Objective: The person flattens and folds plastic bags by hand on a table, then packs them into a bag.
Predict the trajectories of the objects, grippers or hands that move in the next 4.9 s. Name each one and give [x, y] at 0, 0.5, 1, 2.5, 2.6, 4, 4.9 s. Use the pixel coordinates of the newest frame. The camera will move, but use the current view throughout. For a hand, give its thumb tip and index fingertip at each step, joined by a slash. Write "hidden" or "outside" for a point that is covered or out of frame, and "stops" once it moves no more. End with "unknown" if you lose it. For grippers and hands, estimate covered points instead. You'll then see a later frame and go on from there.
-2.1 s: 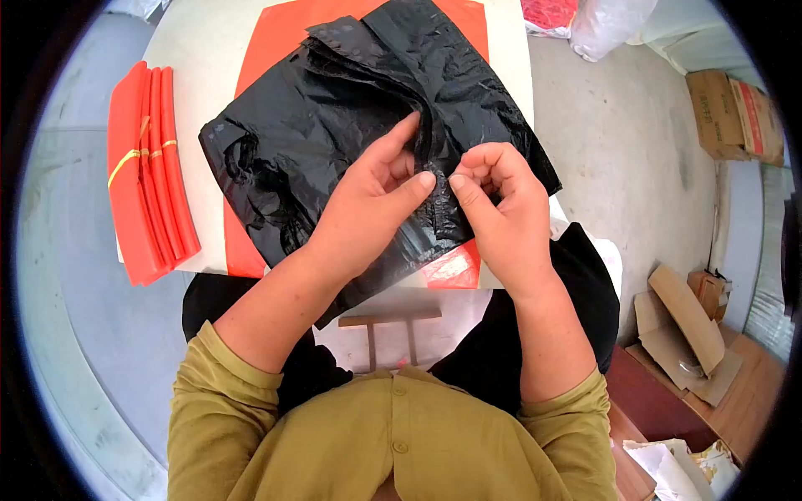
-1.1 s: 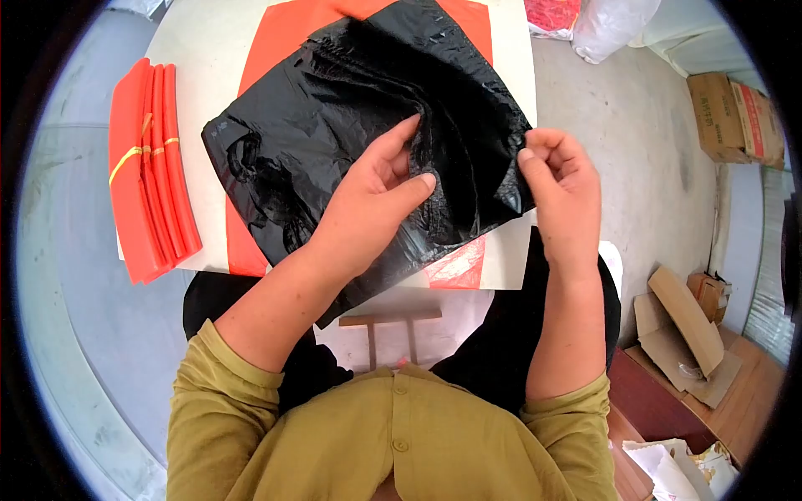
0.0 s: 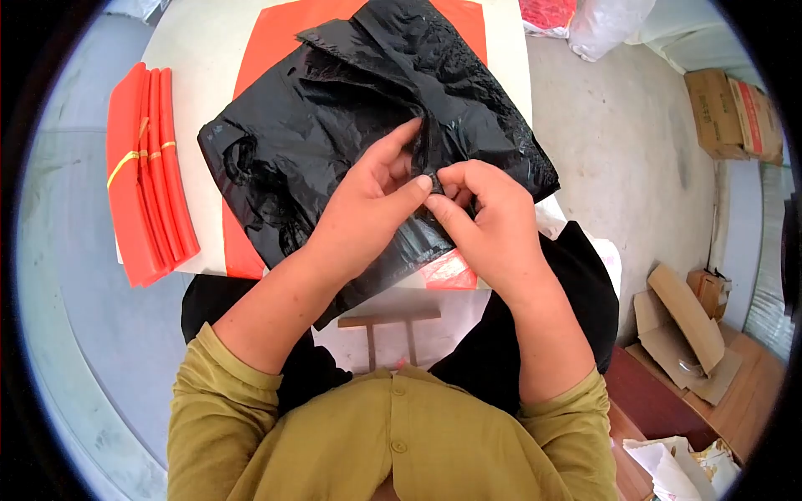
stack of black plastic bags: [368, 148] [368, 148] [367, 148] [367, 150] [368, 150] [392, 141] [345, 150]
left hand: [430, 181]/[420, 122] [429, 182]/[415, 124] [431, 183]/[417, 124] [424, 176]/[418, 128] [423, 175]/[419, 129] [390, 153]/[394, 116] [222, 155]/[215, 117]
right hand: [431, 202]/[441, 182] [448, 191]/[447, 184] [507, 159]/[510, 149] [504, 166]/[505, 162] [526, 157]/[531, 149] [419, 208]/[407, 176] [506, 151]/[526, 115]

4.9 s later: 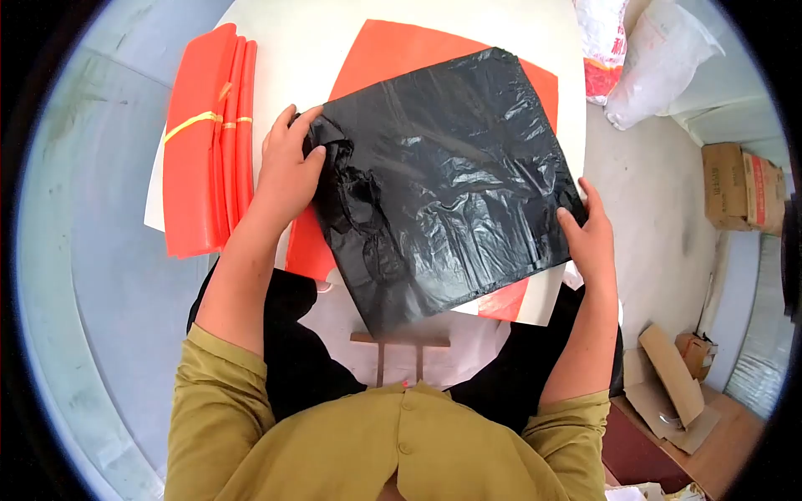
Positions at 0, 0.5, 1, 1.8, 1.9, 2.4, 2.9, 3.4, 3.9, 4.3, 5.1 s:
stack of black plastic bags: [439, 182] [442, 186] [429, 109] [458, 164] [461, 171] [475, 172] [477, 176] [468, 217] [450, 206] [454, 187] [448, 170]
left hand: [313, 149]/[314, 110] [321, 178]/[310, 139] [363, 221]/[367, 166] [351, 292]/[369, 259] [357, 303]/[371, 257] [384, 255]/[388, 210] [387, 245]/[396, 208] [349, 306]/[373, 303] [321, 300]/[315, 273] [352, 276]/[317, 245] [330, 277]/[316, 249]
right hand: [561, 211]/[580, 184] [574, 208]/[582, 185] [476, 120]/[480, 91] [485, 322]/[489, 290] [487, 322]/[498, 292] [476, 285]/[481, 252] [476, 295]/[485, 257] [513, 344]/[512, 342] [500, 336]/[504, 314] [490, 315]/[501, 289] [430, 238]/[430, 195]

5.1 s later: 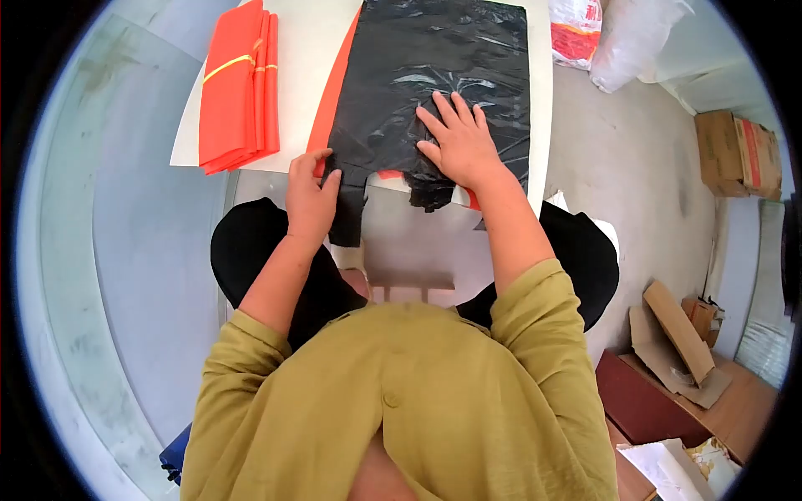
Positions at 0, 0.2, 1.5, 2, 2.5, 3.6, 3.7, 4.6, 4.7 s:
left hand: [339, 176]/[329, 153] [343, 184]/[331, 156] [413, 142]/[401, 151] [422, 142]/[413, 153] [406, 175]/[422, 161] [333, 180]/[319, 166] [335, 178]/[321, 163] [339, 176]/[330, 153] [335, 179]/[331, 156]
right hand: [423, 142]/[421, 109] [422, 138]/[420, 104] [448, 202]/[443, 187] [448, 188]/[448, 174] [446, 183]/[447, 172] [443, 180]/[444, 164] [443, 180]/[444, 164] [446, 199]/[432, 180] [446, 197]/[432, 180]

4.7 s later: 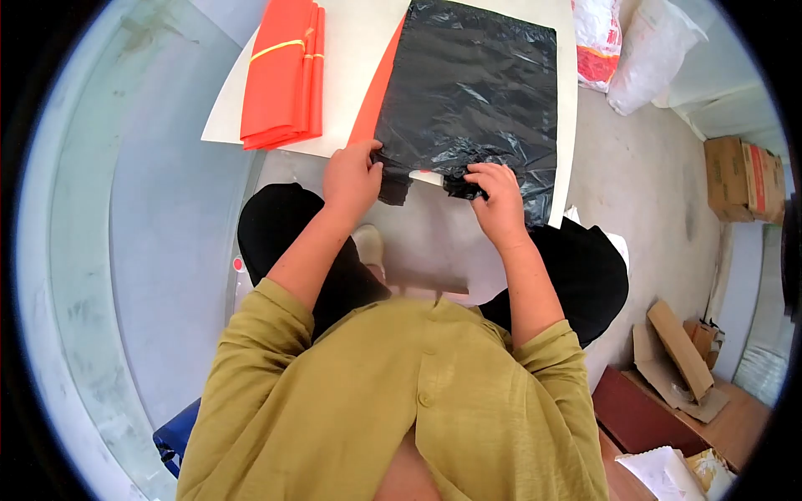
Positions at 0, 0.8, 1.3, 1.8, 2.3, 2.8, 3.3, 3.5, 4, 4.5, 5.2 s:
left hand: [377, 168]/[374, 146] [382, 135]/[363, 119] [381, 157]/[353, 155] [389, 193]/[387, 195] [368, 197]/[377, 207] [364, 193]/[379, 204] [359, 194]/[371, 167] [368, 184]/[383, 166] [409, 138]/[402, 132] [414, 148]/[408, 131] [440, 172]/[460, 162]
right hand: [480, 195]/[469, 177] [473, 177]/[475, 166] [472, 183]/[471, 172] [471, 184]/[470, 172] [444, 234]/[438, 196] [390, 226]/[373, 200] [395, 212]/[378, 193] [402, 196]/[391, 180] [461, 148]/[471, 118] [463, 144]/[467, 132] [468, 152]/[474, 136]

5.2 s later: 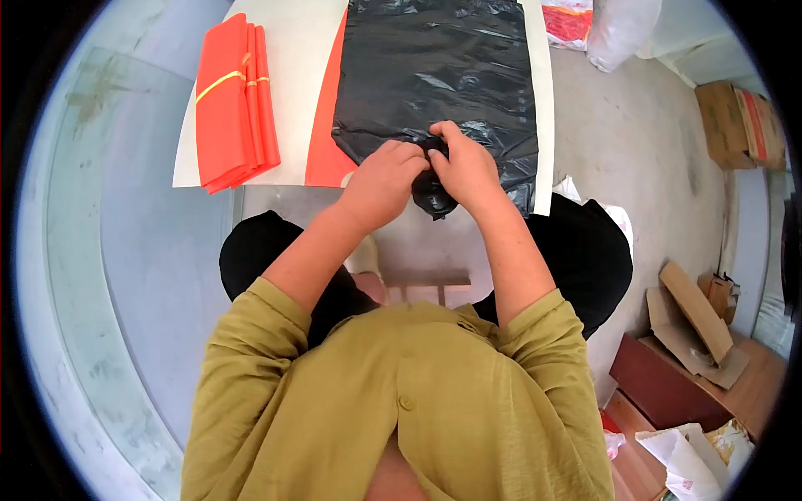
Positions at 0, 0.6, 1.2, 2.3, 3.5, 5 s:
stack of black plastic bags: [436, 81] [443, 84] [450, 85] [450, 82] [430, 66] [425, 65]
left hand: [405, 180]/[424, 166] [408, 193]/[427, 169] [413, 184]/[425, 171] [414, 190]/[424, 177] [421, 197]/[427, 178] [422, 206]/[419, 184]
right hand: [433, 152]/[436, 133] [457, 200]/[446, 174] [454, 188]/[456, 174] [465, 150]/[474, 115] [435, 81]/[431, 50] [479, 3]/[482, 3]

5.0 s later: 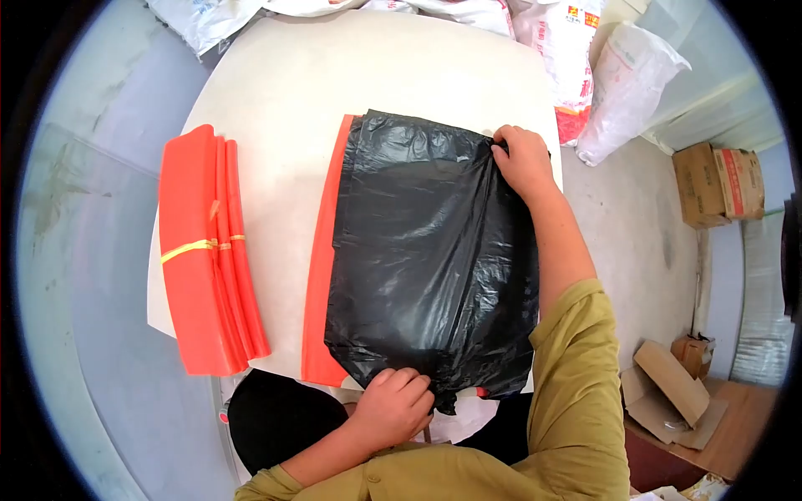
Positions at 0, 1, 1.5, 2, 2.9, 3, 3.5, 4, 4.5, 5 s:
stack of black plastic bags: [434, 250] [432, 249] [427, 253] [412, 270] [412, 273] [409, 276] stops
right hand: [498, 144]/[500, 142] [392, 166]/[385, 129] [425, 234]/[416, 194] [360, 223]/[340, 217] [403, 235]/[394, 231] [421, 264]/[417, 259] [449, 313]/[437, 293] [349, 243]/[343, 226] [357, 242]/[368, 243] [380, 241]/[374, 231]

